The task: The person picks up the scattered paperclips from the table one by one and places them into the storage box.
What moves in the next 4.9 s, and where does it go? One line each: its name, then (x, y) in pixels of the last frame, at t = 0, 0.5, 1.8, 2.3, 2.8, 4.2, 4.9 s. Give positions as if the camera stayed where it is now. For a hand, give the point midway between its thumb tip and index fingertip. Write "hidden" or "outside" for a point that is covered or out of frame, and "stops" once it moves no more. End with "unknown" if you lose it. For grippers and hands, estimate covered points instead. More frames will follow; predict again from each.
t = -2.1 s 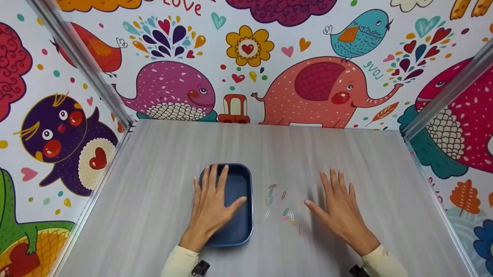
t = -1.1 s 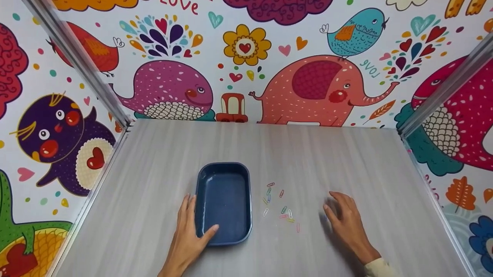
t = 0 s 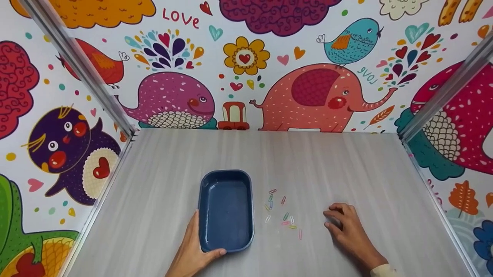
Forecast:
blue paperclip: hidden (328, 220) (312, 207) (296, 203) (284, 199) (244, 205) (235, 207)
right hand: (325, 223) (325, 224) (310, 212) (296, 209) (285, 203) (244, 210) (235, 209)

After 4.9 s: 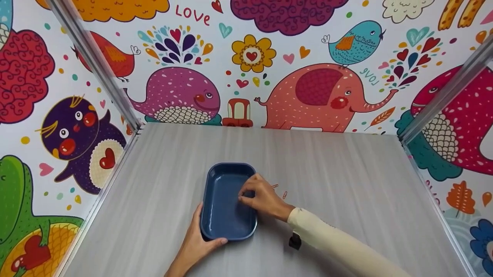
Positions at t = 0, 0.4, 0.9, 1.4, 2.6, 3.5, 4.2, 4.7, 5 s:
right hand: (238, 201) (233, 201) (237, 194) (256, 188) (283, 193) (284, 197) stops

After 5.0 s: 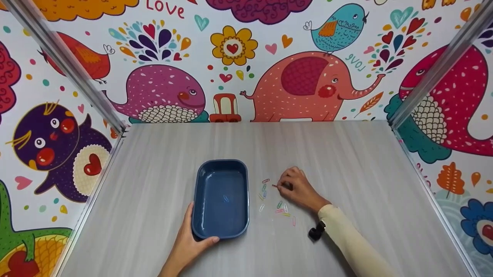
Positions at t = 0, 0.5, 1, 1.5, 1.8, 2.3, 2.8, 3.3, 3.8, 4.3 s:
red paperclip: (275, 186) (276, 184) (268, 185) (258, 187) (253, 188) (249, 186) (242, 188) (237, 191) (234, 194) (231, 196)
right hand: (278, 192) (278, 190) (270, 191) (261, 192) (256, 194) (251, 192) (246, 193) (240, 195) (236, 197) (232, 199)

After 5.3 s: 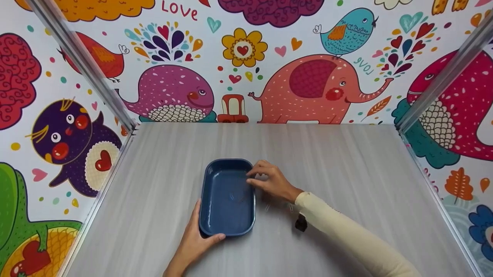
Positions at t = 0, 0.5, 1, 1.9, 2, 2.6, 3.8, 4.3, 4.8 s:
right hand: (247, 183) (259, 178) (267, 181) (271, 185) (272, 185) (273, 185) (274, 187) (275, 186) (270, 184)

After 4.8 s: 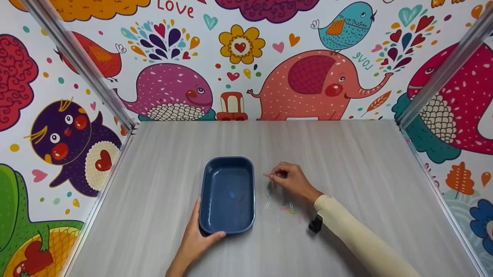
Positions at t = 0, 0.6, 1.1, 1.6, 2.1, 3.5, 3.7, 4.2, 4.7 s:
red paperclip: (267, 175) (258, 179) (252, 182) (248, 186) (244, 190) (236, 196) stops
right hand: (270, 181) (261, 184) (256, 186) (251, 191) (247, 195) (235, 201) (235, 199) (244, 187) (259, 184)

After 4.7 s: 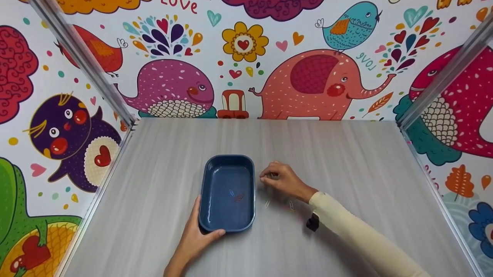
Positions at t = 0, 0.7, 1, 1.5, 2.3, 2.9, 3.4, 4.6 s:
green paperclip: hidden hidden hidden (269, 184) (269, 184) (268, 184) (263, 183) (258, 182)
right hand: (260, 183) (266, 185) (266, 186) (268, 185) (270, 186) (272, 187) (267, 189) (260, 186)

